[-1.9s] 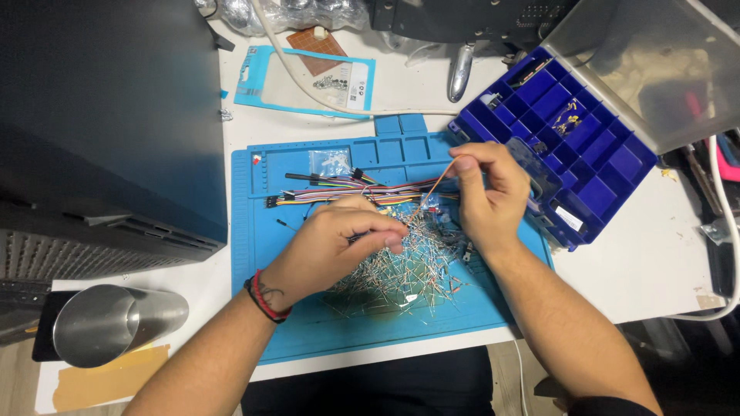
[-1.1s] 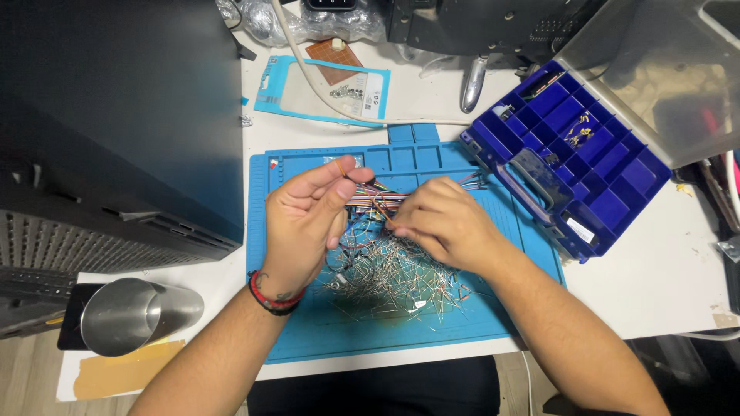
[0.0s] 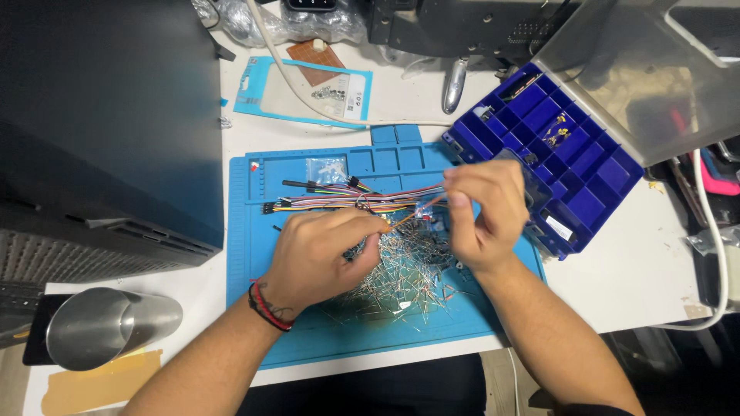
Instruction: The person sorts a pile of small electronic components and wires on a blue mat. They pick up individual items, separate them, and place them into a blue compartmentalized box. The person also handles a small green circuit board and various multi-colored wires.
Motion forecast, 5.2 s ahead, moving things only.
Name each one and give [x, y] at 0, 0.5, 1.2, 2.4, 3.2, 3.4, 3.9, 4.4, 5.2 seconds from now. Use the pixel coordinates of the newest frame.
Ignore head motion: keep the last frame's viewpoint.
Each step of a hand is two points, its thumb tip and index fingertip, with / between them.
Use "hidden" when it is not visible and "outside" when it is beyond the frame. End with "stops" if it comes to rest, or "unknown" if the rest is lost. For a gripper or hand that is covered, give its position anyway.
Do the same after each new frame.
thin orange wire: [405, 220] [357, 197] [387, 218] [389, 222] [382, 220] [383, 222] [383, 220] [385, 223] [381, 212]
left hand: [374, 235]/[389, 231] [356, 209]/[364, 187] [378, 224]/[396, 220] [386, 234]/[378, 224] [378, 213]/[383, 209] [379, 211]/[383, 208] [377, 211]/[379, 207] [378, 214]/[388, 202] [368, 208]/[380, 198]
right hand: [455, 193]/[442, 189] [374, 220]/[373, 218] [394, 205]/[381, 200] [402, 210]/[390, 221] [397, 203]/[384, 196] [388, 207]/[381, 202] [393, 215]/[389, 209] [380, 233]/[389, 212] [391, 211]/[394, 211]

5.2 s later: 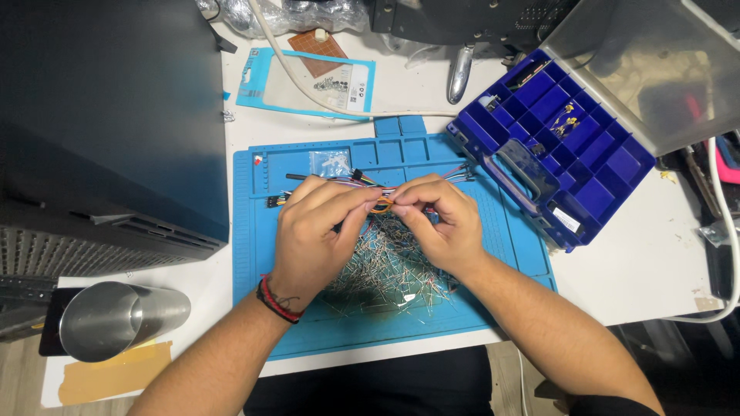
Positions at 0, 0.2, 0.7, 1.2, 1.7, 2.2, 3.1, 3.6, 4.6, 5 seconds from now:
thin orange wire: [383, 205] [382, 206] [383, 201] [380, 200] [379, 201] [383, 203] [502, 117] stops
left hand: [369, 200]/[382, 190] [372, 201]/[384, 192] [367, 202]/[386, 195] [365, 200]/[379, 196] [368, 199]/[378, 195] [391, 215]/[383, 185] [370, 204]/[379, 191] [357, 196]/[370, 184] [370, 230]/[370, 193] [367, 225]/[363, 214]
right hand: [393, 203]/[396, 203] [392, 202]/[396, 202] [389, 200]/[387, 197] [388, 199]/[383, 195] [388, 202]/[387, 195] [391, 199]/[391, 196] [540, 112]/[528, 100] [520, 138]/[513, 91] [410, 193]/[407, 178] [401, 192]/[399, 188]

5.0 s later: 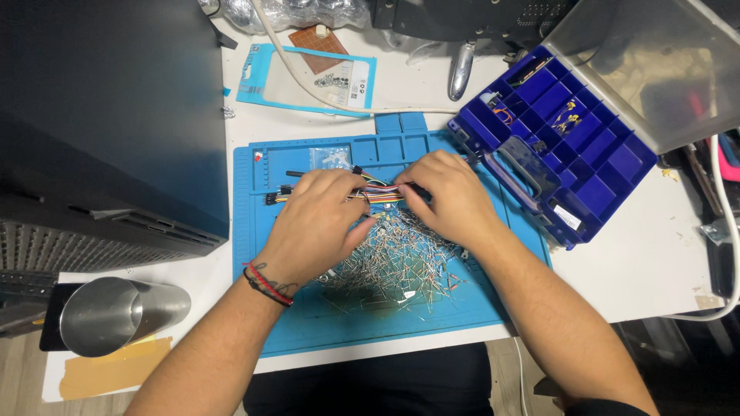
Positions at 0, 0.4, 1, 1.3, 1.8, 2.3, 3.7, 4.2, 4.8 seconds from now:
red, white and purple ribbon cable: [383, 188] [387, 182] [391, 165] [409, 140] [418, 145] [417, 156] [385, 213] [408, 206] [387, 207]
left hand: [368, 221]/[364, 210] [360, 193]/[363, 177] [344, 186]/[321, 166] [332, 204]/[301, 202] [349, 201]/[311, 176] [343, 184]/[356, 171] [385, 217]/[385, 211] [377, 209]/[383, 198] [365, 201]/[371, 194]
right hand: [402, 188]/[400, 184] [411, 179]/[404, 175] [462, 152]/[452, 140] [490, 140]/[482, 130] [488, 139]/[481, 129] [444, 164]/[441, 148] [402, 216]/[405, 200] [417, 200]/[417, 211] [403, 210]/[404, 205]

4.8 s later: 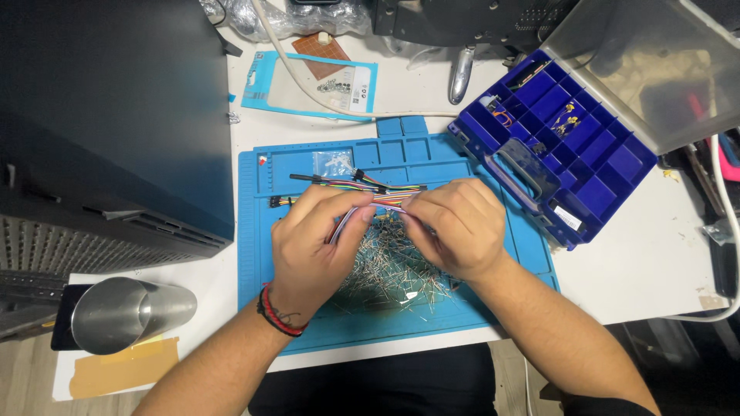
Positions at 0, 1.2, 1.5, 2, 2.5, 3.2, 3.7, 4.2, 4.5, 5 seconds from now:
red, white and purple ribbon cable: [385, 206] [413, 265] [396, 265] [384, 238] [381, 219] [363, 218] [336, 205] [364, 191] [390, 219] [377, 219]
left hand: [366, 202]/[372, 196] [381, 237]/[405, 237] [380, 231]/[388, 217] [364, 216]/[394, 197] [388, 226]/[392, 194] [347, 207]/[347, 193] [330, 209]/[340, 204] [361, 221]/[362, 199] [395, 238]/[408, 223] [399, 231]/[397, 220]
right hand: [404, 211]/[404, 206] [408, 272]/[411, 269] [392, 282]/[397, 293] [378, 271]/[378, 260] [391, 236]/[394, 232] [365, 227]/[380, 212] [370, 225]/[376, 219] [385, 213]/[389, 208] [377, 227]/[397, 220] [384, 215]/[389, 208]

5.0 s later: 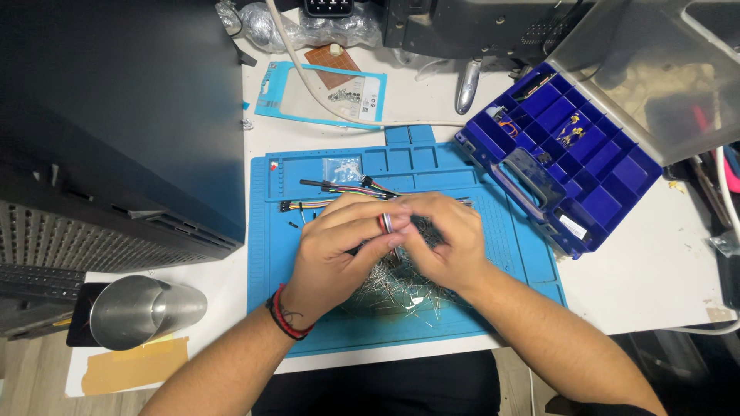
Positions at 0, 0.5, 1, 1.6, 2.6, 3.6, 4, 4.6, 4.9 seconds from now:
red, white and purple ribbon cable: [385, 223] [415, 252] [445, 208] [434, 200] [416, 207] [427, 215] [422, 216] [419, 224] [421, 228]
left hand: [406, 235]/[405, 223] [409, 250]/[404, 249] [407, 237]/[419, 220] [402, 228]/[416, 210] [397, 238]/[423, 227] [400, 229]/[410, 198] [393, 221]/[404, 201] [396, 230]/[417, 212] [387, 228]/[410, 217]
right hand: [391, 220]/[396, 213] [425, 273]/[412, 258] [469, 192]/[463, 186] [423, 205]/[429, 179] [420, 204]/[414, 172] [411, 226]/[416, 205] [408, 224]/[417, 205] [402, 233]/[408, 216] [411, 241]/[415, 229]

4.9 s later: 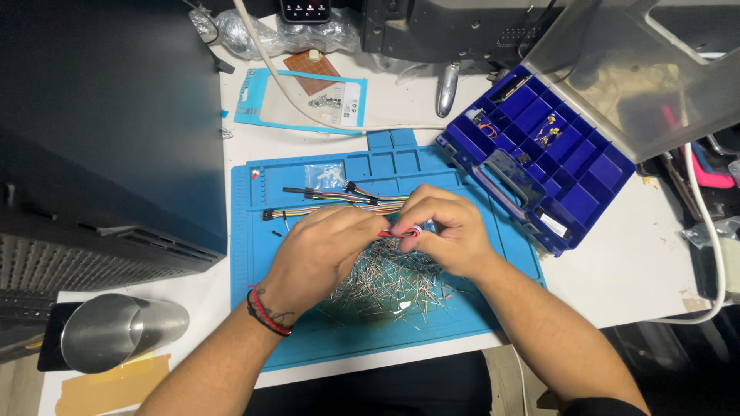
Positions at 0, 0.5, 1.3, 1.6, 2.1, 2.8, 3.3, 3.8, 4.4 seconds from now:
red, white and purple ribbon cable: [404, 232] [402, 234] [545, 111] [538, 112] [530, 114] [528, 121] stops
short rainbow ribbon cable: [378, 199] [378, 199] [378, 199] [378, 199] [378, 199] [378, 199] [369, 184] [374, 220] [388, 224]
left hand: [370, 233]/[393, 221] [379, 231]/[400, 216] [394, 251]/[394, 228] [385, 238]/[383, 228] [349, 212]/[360, 206] [362, 240]/[368, 216] [370, 224]/[357, 208] [360, 214]/[372, 200] [390, 240]/[395, 217]
right hand: [395, 245]/[398, 233] [396, 241]/[393, 230] [557, 106]/[543, 101] [535, 116]/[545, 114] [537, 123]/[537, 128] [391, 200]/[391, 186] [387, 192]/[386, 190] [375, 233]/[374, 225] [383, 231]/[376, 215]

